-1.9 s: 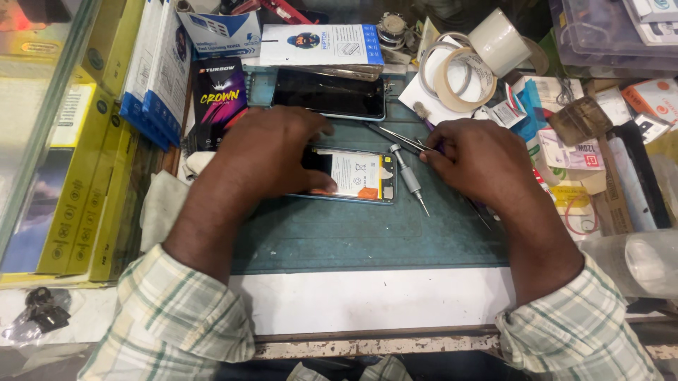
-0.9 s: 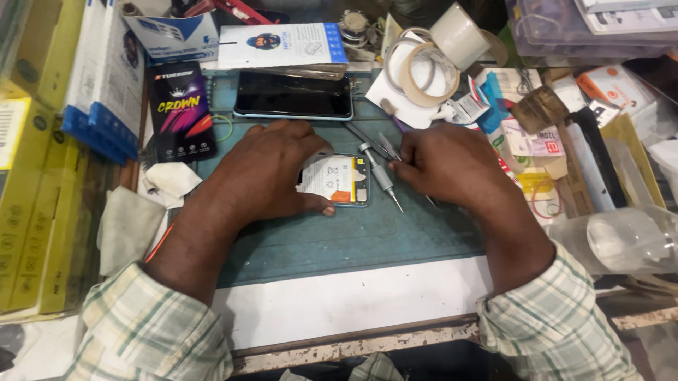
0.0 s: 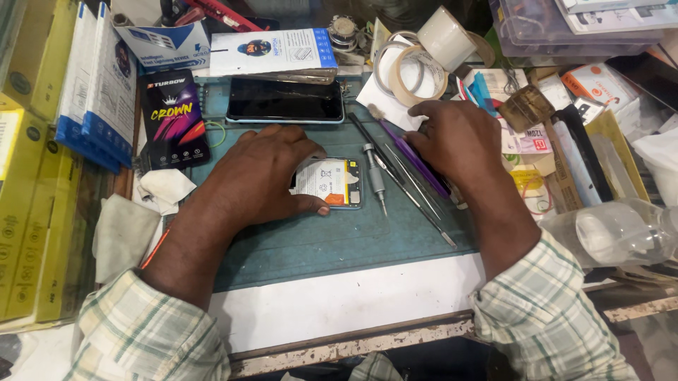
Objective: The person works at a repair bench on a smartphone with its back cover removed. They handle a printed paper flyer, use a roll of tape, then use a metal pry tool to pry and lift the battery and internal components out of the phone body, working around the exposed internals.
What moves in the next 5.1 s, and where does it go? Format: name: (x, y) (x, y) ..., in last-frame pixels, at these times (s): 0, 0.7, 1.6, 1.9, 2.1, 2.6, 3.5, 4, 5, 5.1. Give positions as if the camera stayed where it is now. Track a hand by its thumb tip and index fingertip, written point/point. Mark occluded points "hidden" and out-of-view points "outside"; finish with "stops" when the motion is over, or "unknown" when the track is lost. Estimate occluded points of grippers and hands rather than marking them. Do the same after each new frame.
printed paper flyer: (390, 102) (422, 39) (352, 98) (345, 101) (349, 82) (344, 86) (339, 101) (356, 185) (361, 118) (354, 114)
left hand: (319, 218)/(321, 160) (331, 205)/(322, 142) (338, 149)/(314, 152) (338, 151)/(328, 140) (314, 117)/(314, 97) (288, 96)/(304, 82) (201, 40)/(212, 22) (59, 29)/(210, 66) (286, 108)/(301, 123) (280, 101)/(298, 113)
right hand: (410, 137)/(415, 115) (484, 52)/(485, 50) (336, 187)/(374, 95) (364, 146)/(365, 121) (396, 107)/(393, 97) (399, 138)/(405, 85) (455, 90)/(448, 96) (463, 125)/(444, 134) (453, 86)/(417, 67) (450, 80)/(417, 73)

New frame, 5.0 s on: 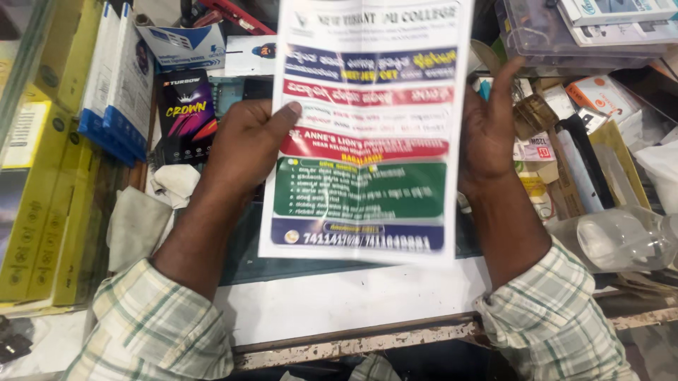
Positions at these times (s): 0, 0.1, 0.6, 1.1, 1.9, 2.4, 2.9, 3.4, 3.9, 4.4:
printed paper flyer: (369, 122) (361, 117) (366, 110) (366, 107) (368, 107) (372, 104) (371, 112) (401, 144) (152, 18) hidden
left hand: (295, 110)/(309, 124) (290, 102)/(307, 114) (289, 99)/(299, 117) (288, 94)/(301, 107) (279, 85)/(299, 90) (251, 72)/(294, 85) (330, 146)/(324, 101) (338, 136)/(334, 150) outside outside
right hand: (459, 93)/(424, 73) (456, 87)/(424, 79) (428, 94)/(420, 83) (430, 92)/(426, 78) (443, 85)/(430, 76) (440, 87)/(425, 80) (431, 96)/(414, 87) (428, 106)/(392, 89) (446, 81)/(412, 77) (456, 79)/(432, 83)

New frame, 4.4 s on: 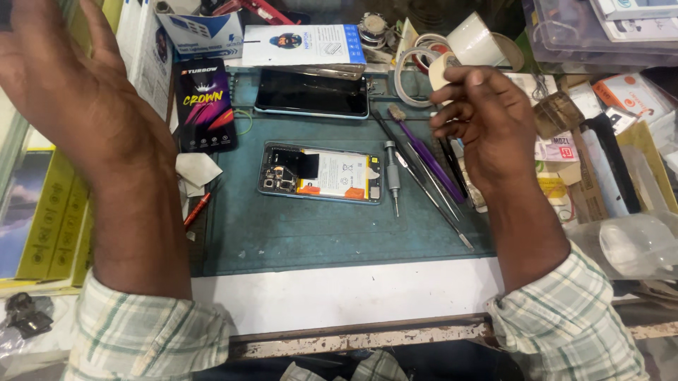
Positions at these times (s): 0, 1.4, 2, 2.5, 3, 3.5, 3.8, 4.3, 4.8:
wide packing tape roll: (475, 43) (475, 43) (475, 43) (475, 43) (475, 43) (476, 47) (492, 21) (334, 83) (346, 93)
cream masking tape roll: (445, 74) (445, 74) (445, 74) (445, 74) (445, 74) (445, 74) (445, 74) (445, 74) (477, 48)
yellow and white card: (407, 39) (407, 39) (410, 34) (368, 21) (322, 6) stops
left hand: outside (370, 175)/(370, 170) (377, 174)/(377, 165) (379, 174)/(378, 167) (372, 173)/(374, 165) (368, 173)/(369, 166) (367, 175)/(369, 164) (345, 103)/(321, 88) (356, 112)/(327, 85)
right hand: (478, 74)/(451, 77) (432, 78)/(425, 54) (379, 33)/(401, 36) unknown

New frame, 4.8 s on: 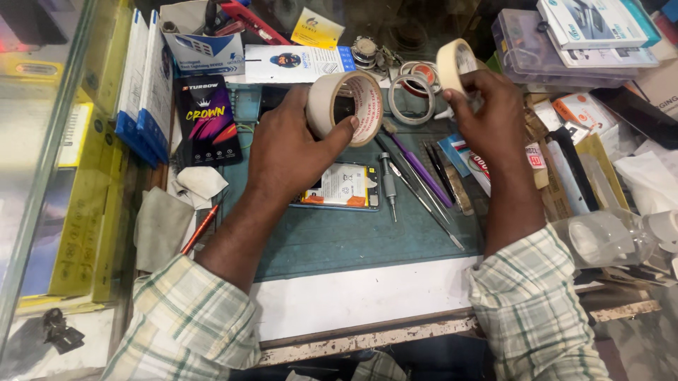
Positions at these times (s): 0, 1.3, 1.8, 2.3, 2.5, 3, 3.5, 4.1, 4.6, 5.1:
wide packing tape roll: (345, 109) (359, 126) (356, 131) (356, 131) (354, 132) (358, 133) (359, 134) (360, 132) (355, 121) (431, 50)
cream masking tape roll: (458, 70) (400, 94) (424, 107) (449, 107) (443, 82) (423, 68) stops
thin white tape ring: (411, 99) (401, 115) (404, 119) (445, 115) (438, 89) (429, 66) (432, 57) (420, 57) (425, 64) hidden
left hand: (351, 126)/(322, 100) (361, 145)/(331, 129) (362, 151)/(329, 130) (359, 150)/(326, 128) (359, 151)/(327, 130) (359, 154)/(329, 131) (360, 155)/(330, 129) (361, 153)/(329, 130) (366, 126)/(335, 127) (367, 155)/(339, 120)
right hand: (438, 91)/(454, 87) (420, 105)/(410, 61) (407, 123)/(423, 70) (452, 83)/(456, 65) (440, 52)/(443, 42) (412, 37)/(429, 20) (389, 74)/(410, 49) (391, 71)/(409, 50) (357, 169)/(353, 71) (392, 50)/outside

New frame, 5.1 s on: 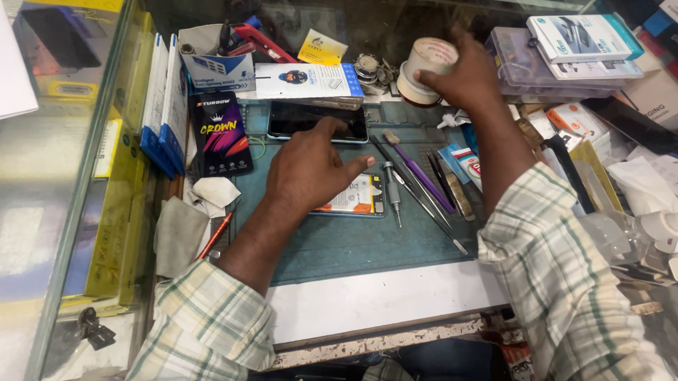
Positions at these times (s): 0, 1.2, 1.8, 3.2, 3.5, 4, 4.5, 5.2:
small grey screwdriver: (393, 192) (393, 192) (393, 192) (393, 192) (393, 192) (393, 192) (393, 192) (421, 197)
purple brush, tweezers and pry tool bunch: (423, 183) (423, 183) (423, 183) (423, 183) (423, 183) (425, 182) (447, 191) (456, 218)
left hand: (371, 165)/(343, 132) (354, 185)/(343, 159) (343, 174)/(328, 151) (326, 181)/(316, 148) (314, 227)/(321, 159) (315, 229)/(319, 171) stops
right hand: (393, 66)/outside (449, 137)/(451, 111) (452, 141)/(457, 136) (412, 107)/(418, 96) (435, 148)/(440, 143) (394, 195)/(405, 165) (430, 182)/(441, 168) (397, 190)/(400, 172)

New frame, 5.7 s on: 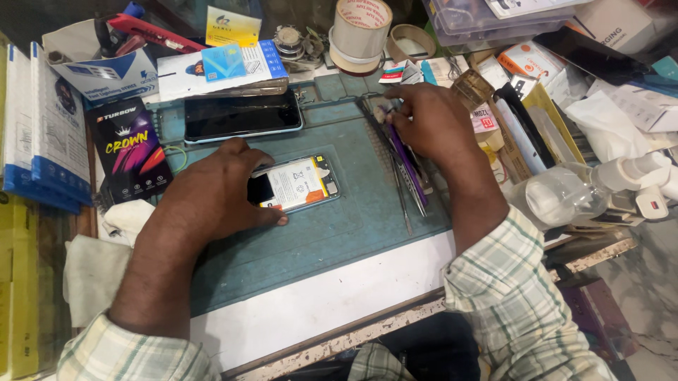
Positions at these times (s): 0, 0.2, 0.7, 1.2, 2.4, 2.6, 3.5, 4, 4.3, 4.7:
left hand: (277, 226)/(268, 159) (282, 224)/(269, 161) (293, 198)/(283, 161) (261, 167)/(244, 165) (75, 121)/(64, 116) (82, 138)/(65, 127) unknown
right hand: (392, 116)/(392, 93) (396, 103)/(401, 87) (348, 158)/(343, 134) (358, 153)/(347, 140) (345, 163)/(339, 141) (344, 165)/(336, 141) (342, 160)/(333, 137) (337, 158)/(329, 135) stops

